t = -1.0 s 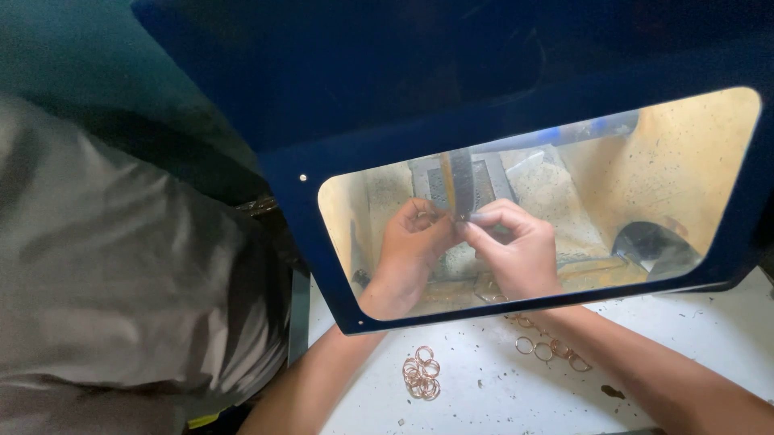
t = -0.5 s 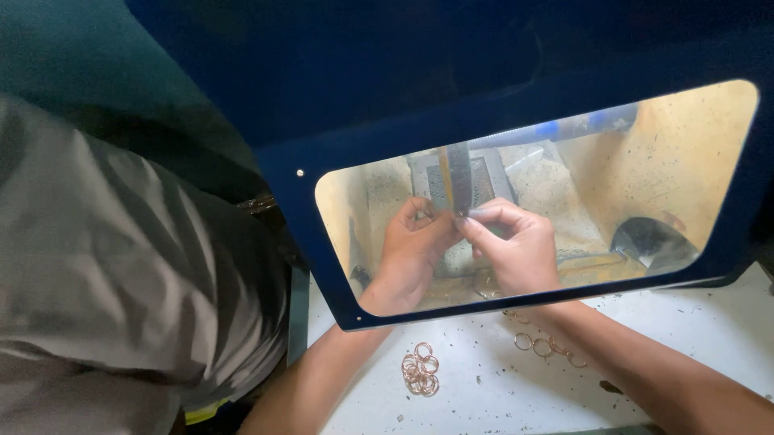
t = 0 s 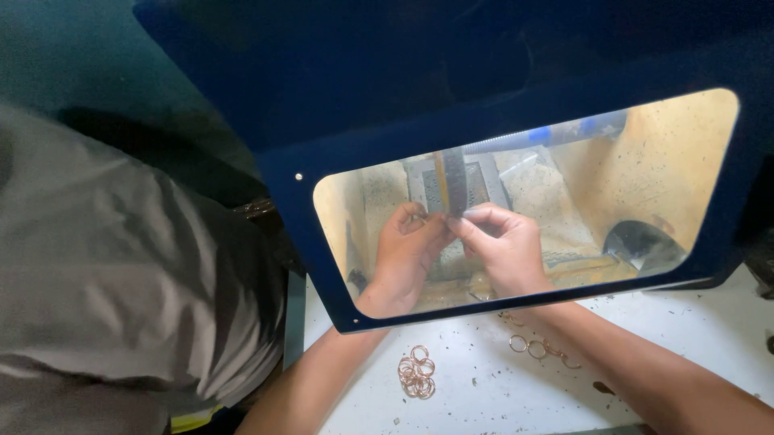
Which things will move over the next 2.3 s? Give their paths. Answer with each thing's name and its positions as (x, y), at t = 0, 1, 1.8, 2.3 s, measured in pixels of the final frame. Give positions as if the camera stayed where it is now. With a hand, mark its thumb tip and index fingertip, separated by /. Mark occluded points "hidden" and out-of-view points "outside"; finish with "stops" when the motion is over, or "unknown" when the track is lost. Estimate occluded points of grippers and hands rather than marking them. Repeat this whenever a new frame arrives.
small metal ring: (450, 219) (457, 233) (451, 224) (459, 239)
left hand: (451, 212)/(431, 210) (458, 234)/(463, 229) (460, 211)/(467, 213) (457, 248)/(455, 236)
right hand: (454, 219)/(452, 221) (452, 243)/(454, 236) (445, 224)/(444, 219) (457, 236)/(459, 228)

